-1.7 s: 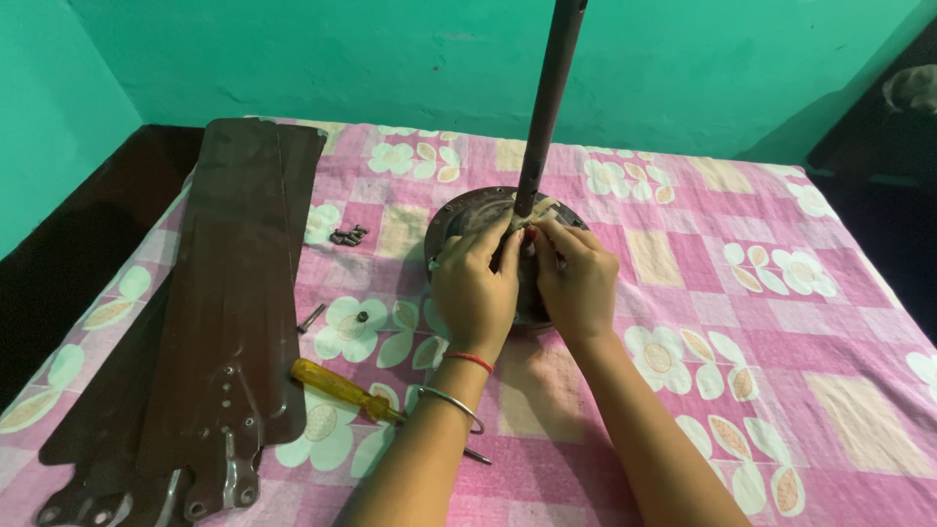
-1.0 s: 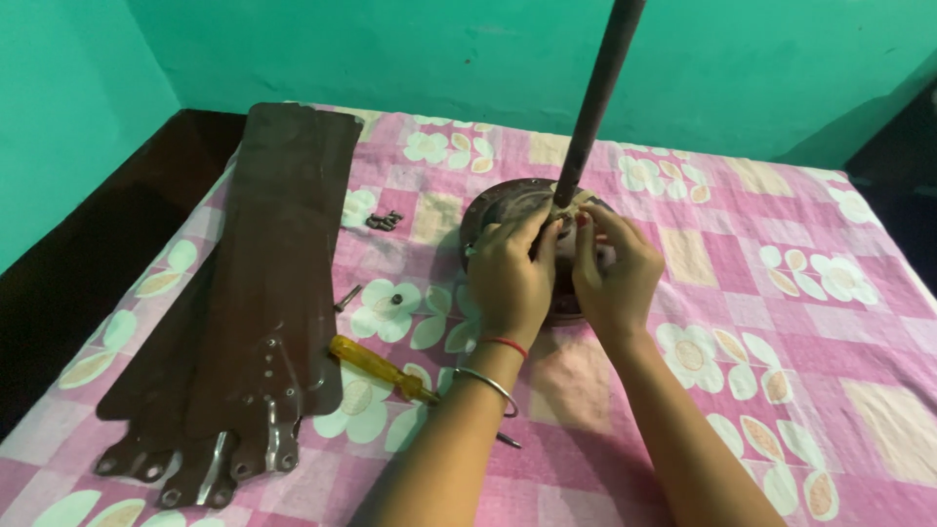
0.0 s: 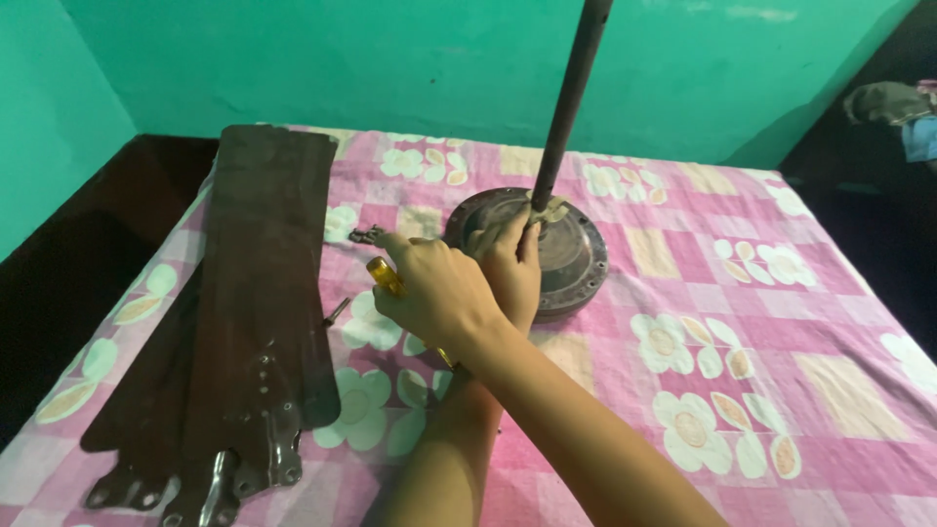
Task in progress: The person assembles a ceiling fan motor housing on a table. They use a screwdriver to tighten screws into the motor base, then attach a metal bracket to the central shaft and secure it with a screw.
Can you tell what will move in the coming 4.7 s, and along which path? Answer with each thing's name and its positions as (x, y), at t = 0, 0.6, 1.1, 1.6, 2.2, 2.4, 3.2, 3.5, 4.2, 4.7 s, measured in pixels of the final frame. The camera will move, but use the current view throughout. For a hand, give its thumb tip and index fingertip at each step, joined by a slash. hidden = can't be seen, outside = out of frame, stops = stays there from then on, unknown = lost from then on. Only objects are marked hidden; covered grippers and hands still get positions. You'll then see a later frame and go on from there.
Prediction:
yellow-handled screwdriver: (425, 329) (569, 210) (664, 273) (625, 289) (614, 309) (616, 309) (614, 303) (615, 305) (619, 299) (619, 298)
right hand: (382, 286)/(385, 235) (642, 191)/(641, 183) (693, 310)/(716, 323) (661, 317)/(641, 291) (632, 338)/(629, 312) (631, 338)/(630, 310) (630, 334)/(630, 308) (620, 334)/(635, 303) (628, 322)/(636, 303) (630, 322)/(638, 300)

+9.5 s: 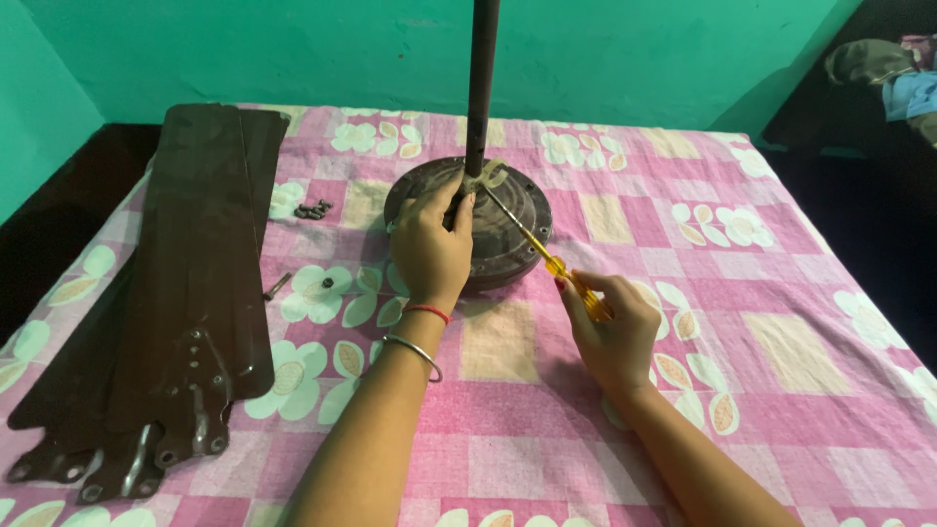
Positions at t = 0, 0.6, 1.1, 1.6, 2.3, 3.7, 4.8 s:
right hand: (563, 286)/(577, 274) (566, 285)/(577, 269) (569, 282)/(581, 266) (569, 286)/(578, 272) (559, 285)/(572, 272) (562, 283)/(566, 261) (554, 283)/(560, 260)

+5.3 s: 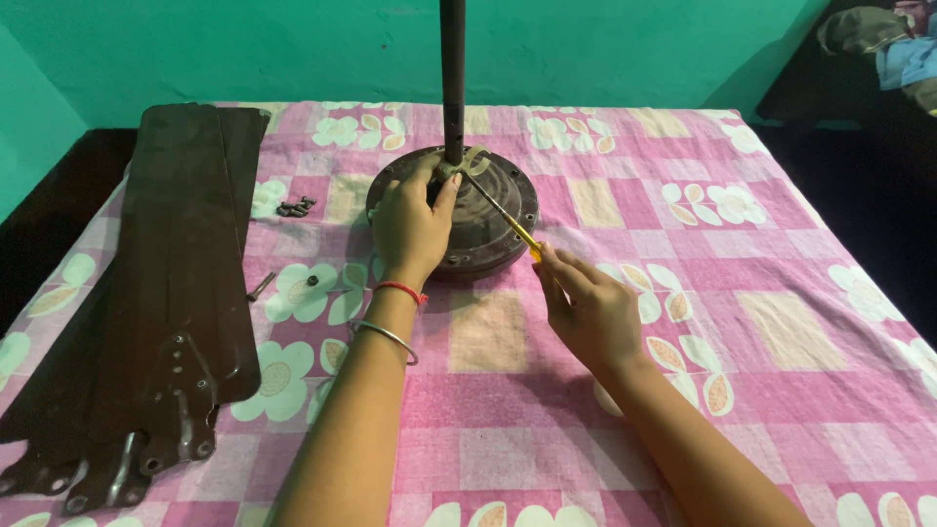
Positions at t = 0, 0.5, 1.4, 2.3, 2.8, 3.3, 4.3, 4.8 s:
yellow-handled screwdriver: (531, 246) (532, 245) (577, 271) (589, 304) stops
left hand: (458, 176)/(447, 158) (456, 177)/(447, 158) (443, 195)/(435, 162) (380, 204)/(372, 192) (391, 228)/(365, 224) (366, 213)/(362, 204) (380, 247)/(368, 236) (347, 217)/(314, 210)
right hand: (538, 271)/(541, 250) (540, 271)/(544, 249) (595, 286)/(582, 265) (546, 260)/(548, 236) (530, 215)/(512, 229) (518, 220)/(504, 237) (534, 217)/(516, 241) (532, 221)/(539, 210)

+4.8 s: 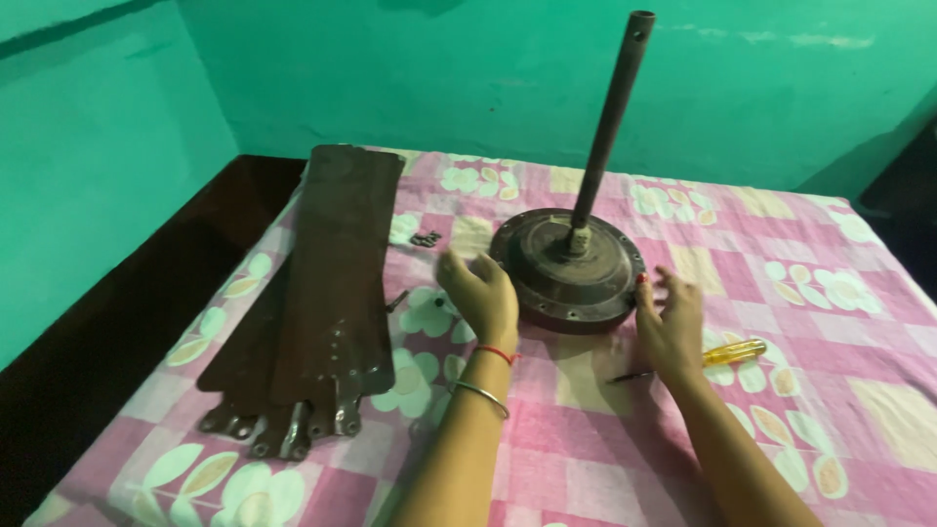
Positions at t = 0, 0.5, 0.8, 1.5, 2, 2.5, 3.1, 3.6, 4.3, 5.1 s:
long metal bolt: (397, 300) (412, 280) (421, 269) (440, 243) (518, 225) (552, 208) (568, 197) stops
left hand: (478, 250)/(449, 240) (404, 290)/(389, 278) (418, 292)/(407, 282) (440, 257)/(436, 247) (510, 235)/(512, 225) (547, 215)/(542, 202) (550, 200)/(545, 191) stops
right hand: (643, 276)/(648, 268) (426, 311)/(422, 294) (426, 317)/(418, 299) (527, 251)/(525, 241) (608, 217)/(614, 204) (593, 215)/(597, 207) (593, 215)/(598, 208) (593, 216)/(597, 207) (603, 213)/(600, 198) (598, 224)/(593, 198)

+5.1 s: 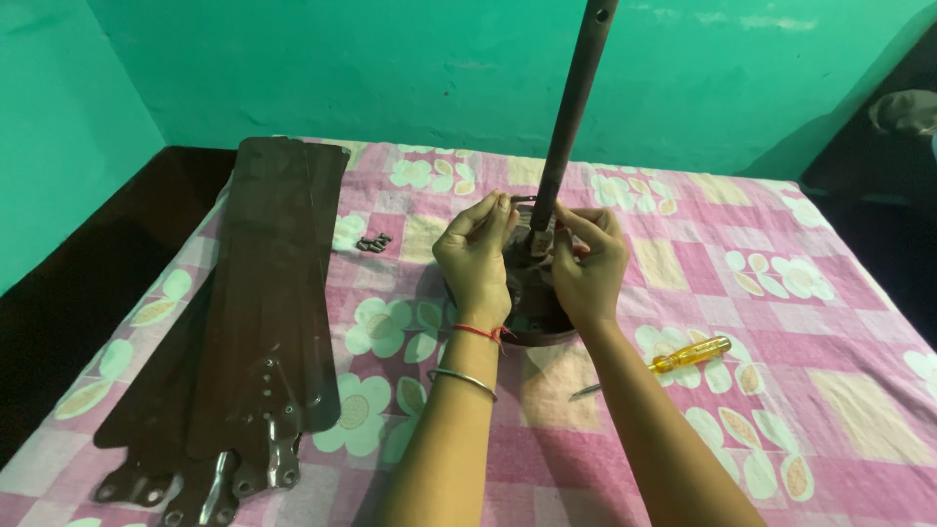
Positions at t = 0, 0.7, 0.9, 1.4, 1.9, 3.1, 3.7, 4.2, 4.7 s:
long metal bolt: (523, 199) (527, 200) (525, 205) (532, 205) (555, 211) stops
left hand: (501, 204)/(501, 194) (508, 204)/(506, 195) (507, 209)/(505, 201) (522, 209)/(520, 198) (525, 208)/(522, 199) (547, 224)/(534, 205) stops

